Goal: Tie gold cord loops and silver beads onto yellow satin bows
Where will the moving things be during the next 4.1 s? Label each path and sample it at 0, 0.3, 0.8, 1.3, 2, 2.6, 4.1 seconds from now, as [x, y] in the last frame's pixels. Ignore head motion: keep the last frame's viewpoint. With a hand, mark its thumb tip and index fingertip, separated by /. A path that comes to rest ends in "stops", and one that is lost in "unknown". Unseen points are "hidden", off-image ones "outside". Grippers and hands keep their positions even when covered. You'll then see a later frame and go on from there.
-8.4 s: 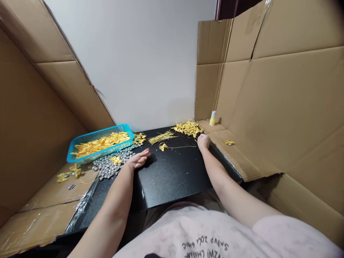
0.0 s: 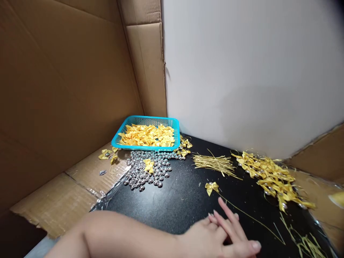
blue plastic basket of yellow bows: [147, 135] [147, 135] [147, 122] [146, 125] [146, 129] [149, 131] [153, 131]
left hand: outside/[252, 250] [143, 152]/[150, 145] [130, 130]/[132, 131] [130, 134]/[131, 134] [135, 140]/[138, 139] [136, 141]/[139, 141] [146, 170]/[144, 173]
right hand: [217, 243]/[212, 216] [201, 220]/[191, 200] [158, 160]/[157, 151] [151, 148]/[157, 142] [157, 150]/[161, 147] [152, 154]/[154, 149] [170, 177]/[170, 176]

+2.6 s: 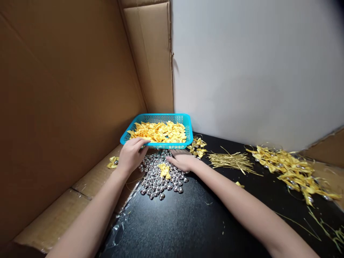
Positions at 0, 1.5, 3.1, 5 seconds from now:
blue plastic basket of yellow bows: [159, 132] [185, 145] stops
left hand: [148, 145]/[150, 144] [163, 175]/[161, 179] unknown
right hand: [166, 157]/[165, 151] [190, 181]/[189, 179] [300, 215]/[292, 217] outside

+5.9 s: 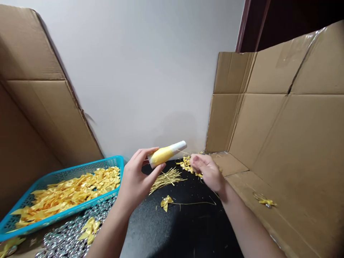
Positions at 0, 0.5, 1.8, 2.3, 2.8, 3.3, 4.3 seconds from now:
cone spool of yellow thread: [167, 153] [164, 165] [128, 149] [127, 150] [132, 151] [158, 159] [168, 171]
length of thin gold thread: [185, 153] [196, 154] [202, 150] [199, 152] [205, 169] [219, 208] [201, 188]
left hand: [163, 163]/[161, 151] [158, 175]/[158, 167] [134, 155]/[130, 155] [135, 153]/[132, 156] [137, 154]/[132, 157] [158, 163]/[153, 163] [169, 178]/[163, 176]
right hand: [194, 155]/[197, 171] [224, 134]/[223, 146] [270, 140]/[271, 144] [272, 143]/[274, 145] unknown

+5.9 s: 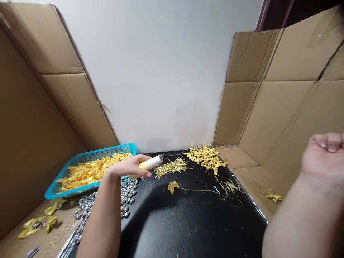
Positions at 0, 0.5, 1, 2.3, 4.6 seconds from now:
cone spool of yellow thread: [150, 163] [137, 147] [126, 143] [170, 163] [234, 146]
length of thin gold thread: hidden [230, 196] [231, 195] [182, 158] hidden
left hand: [152, 176]/[154, 170] [145, 156]/[142, 153] [138, 144]/[135, 144] [181, 163]/[175, 169] [241, 140]/[235, 135]

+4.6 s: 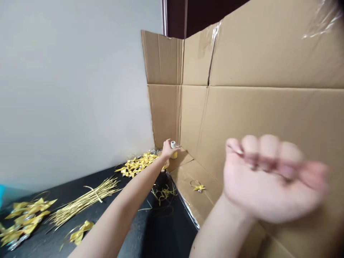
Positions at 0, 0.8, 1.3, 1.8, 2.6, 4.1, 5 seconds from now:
length of thin gold thread: hidden [30, 221] outside [126, 221] [39, 151] hidden hidden
left hand: [177, 143]/[173, 138] [41, 218]/[55, 215] outside outside [11, 102]/outside unknown

